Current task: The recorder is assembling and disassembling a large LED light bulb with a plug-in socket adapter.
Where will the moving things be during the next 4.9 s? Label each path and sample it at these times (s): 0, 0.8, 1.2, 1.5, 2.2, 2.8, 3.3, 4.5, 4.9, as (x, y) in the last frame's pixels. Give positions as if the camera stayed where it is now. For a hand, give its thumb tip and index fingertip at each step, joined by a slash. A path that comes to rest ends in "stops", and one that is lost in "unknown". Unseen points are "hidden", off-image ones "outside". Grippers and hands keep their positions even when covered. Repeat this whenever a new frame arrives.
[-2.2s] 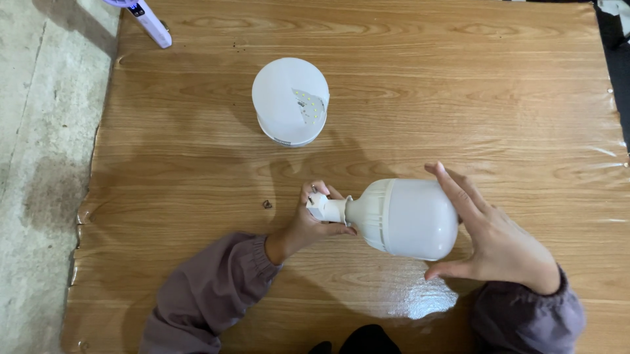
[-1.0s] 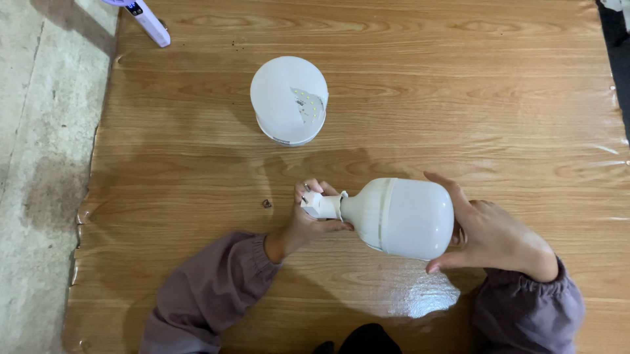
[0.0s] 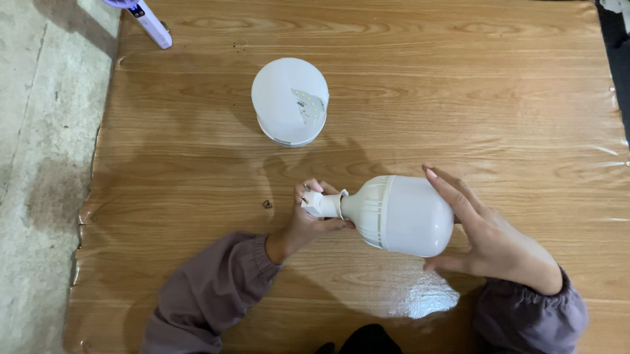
large white LED bulb with printed top: (401, 214) (405, 217) (405, 213) (409, 207) (431, 209) (404, 225) (392, 218) (391, 210) (392, 207)
white plug-in socket adapter: (325, 205) (329, 211) (328, 209) (333, 207) (362, 209) (354, 211) hidden hidden hidden
left hand: (348, 223)/(324, 192) (352, 233)/(327, 200) (351, 231)/(328, 198) (352, 227)/(330, 198) (360, 226)/(358, 199) (358, 227)/(363, 204) (359, 225)/(367, 203) (362, 233)/(363, 206) (363, 232)/(363, 199)
right hand: (423, 275)/(426, 171) (431, 239)/(438, 168) (425, 275)/(438, 165) (419, 247)/(447, 167) (422, 231)/(474, 172) (403, 288)/(420, 208) (403, 278)/(408, 205) (402, 219)/(391, 189) (394, 214)/(385, 191)

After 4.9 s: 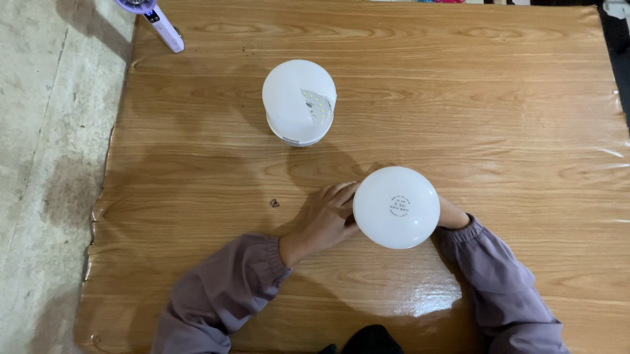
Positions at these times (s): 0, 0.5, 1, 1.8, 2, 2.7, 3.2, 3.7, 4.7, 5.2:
large white LED bulb with printed top: (397, 206) (394, 185) (396, 149) (403, 105) (403, 104) (402, 106) (409, 106) (397, 111) stops
large white LED bulb with broken dome: (299, 102) (299, 102) (299, 102) (299, 102) (299, 102) (299, 102) (311, 109) (314, 166) (380, 236) (386, 239)
white socket adapter with green switch: hidden hidden hidden hidden hidden hidden hidden hidden (330, 210) (314, 229)
left hand: (368, 230)/(368, 198) (366, 216)/(360, 179) (365, 215)/(353, 177) (363, 214)/(352, 179) (363, 214)/(357, 178) (318, 161)/(249, 124) (316, 148)/(305, 133) (320, 191)/(309, 170) (331, 233)/(333, 205) (327, 249)/(328, 219)
right hand: (399, 213)/(390, 191) (389, 201)/(386, 175) (379, 181)/(385, 150) (382, 149)/(391, 132) (380, 151)/(390, 132) (380, 154)/(389, 134) (381, 157)/(406, 116) (391, 194)/(428, 173) (392, 270)/(400, 235) (400, 271)/(403, 245)

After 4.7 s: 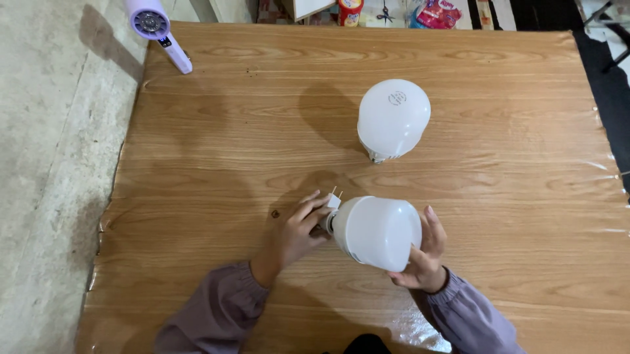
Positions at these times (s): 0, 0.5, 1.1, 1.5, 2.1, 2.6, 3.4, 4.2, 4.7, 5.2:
large white LED bulb with broken dome: (377, 232) (383, 235) (376, 243) (379, 249) (381, 239) (382, 233) (377, 250) (383, 254) (371, 262) (366, 259)
white socket adapter with green switch: (330, 213) (315, 231) (312, 223) (314, 227) (314, 230) (315, 235) (310, 229) (313, 240) (307, 229) (303, 227)
left hand: (330, 236)/(332, 208) (326, 251)/(328, 221) (316, 231)/(319, 216) (322, 243)/(321, 219) (324, 247)/(322, 219) (326, 253)/(319, 222) (311, 237)/(317, 221) (318, 254)/(317, 225) (307, 236)/(314, 217) (301, 232)/(308, 213)
right hand: (389, 271)/(396, 237) (397, 271)/(400, 246) (399, 248)/(397, 251) (394, 272)/(415, 225) (384, 251)/(387, 253) (388, 272)/(399, 204) (376, 255)/(373, 235) (424, 303)/(385, 232) (384, 307)/(378, 234) (374, 291)/(371, 246)

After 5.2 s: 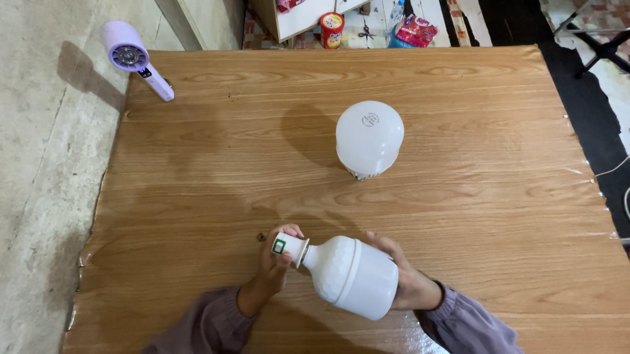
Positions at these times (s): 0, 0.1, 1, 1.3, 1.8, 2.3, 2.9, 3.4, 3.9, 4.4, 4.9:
large white LED bulb with broken dome: (353, 276) (354, 271) (367, 255) (363, 265) (357, 268) (369, 251) (371, 246) (367, 244) (364, 248) stops
white socket adapter with green switch: (289, 248) (288, 248) (302, 248) (298, 246) (292, 247) (300, 264) (308, 263) (302, 253) (296, 243) stops
left hand: (288, 253)/(294, 233) (285, 254)/(292, 233) (308, 259)/(302, 233) (298, 252)/(301, 230) (292, 255)/(295, 231) (308, 281)/(300, 253) (316, 285)/(307, 256) (309, 263)/(304, 239) (297, 248)/(300, 231) stops
right hand: (364, 308)/(358, 263) (372, 304)/(364, 249) (392, 295)/(379, 223) (370, 306)/(394, 276) (377, 299)/(386, 302) (375, 283)/(371, 251) (415, 240)/(380, 214) (416, 257)/(374, 234) (403, 277)/(386, 273) (402, 279)/(373, 241) (401, 285)/(375, 266)

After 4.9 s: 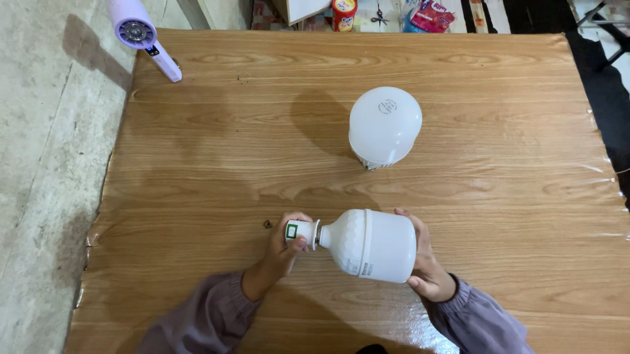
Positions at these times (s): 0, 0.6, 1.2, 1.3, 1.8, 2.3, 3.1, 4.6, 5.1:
large white LED bulb with broken dome: (371, 244) (373, 244) (379, 239) (379, 239) (378, 239) (384, 239) (380, 250) (377, 259) (389, 266)
white socket adapter with green switch: (302, 233) (304, 235) (311, 259) (313, 259) (313, 253) (316, 237) (308, 249) (310, 259) (325, 282)
left hand: (304, 235)/(308, 221) (307, 241)/(308, 221) (330, 275)/(316, 252) (330, 275)/(316, 252) (332, 269)/(321, 239) (326, 251)/(319, 223) (321, 265)/(310, 236) (331, 279)/(312, 246) (337, 281)/(331, 290)
right hand: (411, 280)/(384, 259) (413, 277)/(382, 244) (428, 252)/(403, 253) (429, 253)/(406, 249) (416, 267)/(400, 203) (412, 272)/(412, 205) (435, 287)/(430, 206) (428, 296)/(422, 213) (429, 236)/(392, 222)

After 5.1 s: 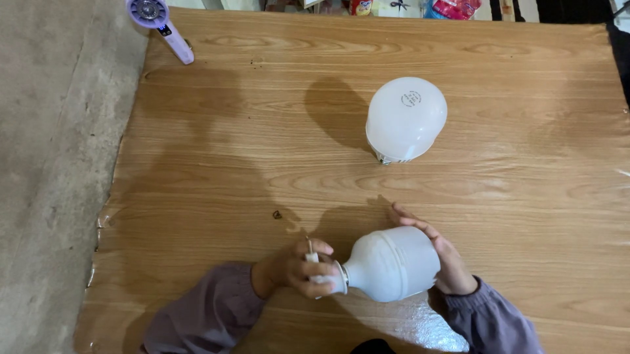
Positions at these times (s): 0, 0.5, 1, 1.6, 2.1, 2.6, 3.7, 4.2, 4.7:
large white LED bulb with broken dome: (394, 265) (398, 257) (396, 246) (400, 254) (402, 262) (438, 224) (448, 217) (419, 234) (412, 239)
white socket adapter with green switch: (328, 277) (332, 271) (327, 246) (325, 234) (298, 211) (303, 214) (319, 218) (311, 207) (312, 205)
left hand: (340, 276)/(333, 286) (343, 276)/(339, 288) (345, 270)/(331, 233) (328, 246)/(324, 217) (278, 207)/(302, 199) (278, 198)/(316, 205) (325, 235)/(319, 210) (305, 209)/(315, 187) (294, 203)/(293, 171)
right hand: (438, 237)/(399, 219) (439, 265)/(413, 214) (427, 265)/(419, 212) (415, 299)/(434, 239) (399, 301)/(437, 284) (488, 226)/(446, 199) (488, 214)/(432, 198) (468, 227)/(431, 205) (459, 235)/(422, 202)

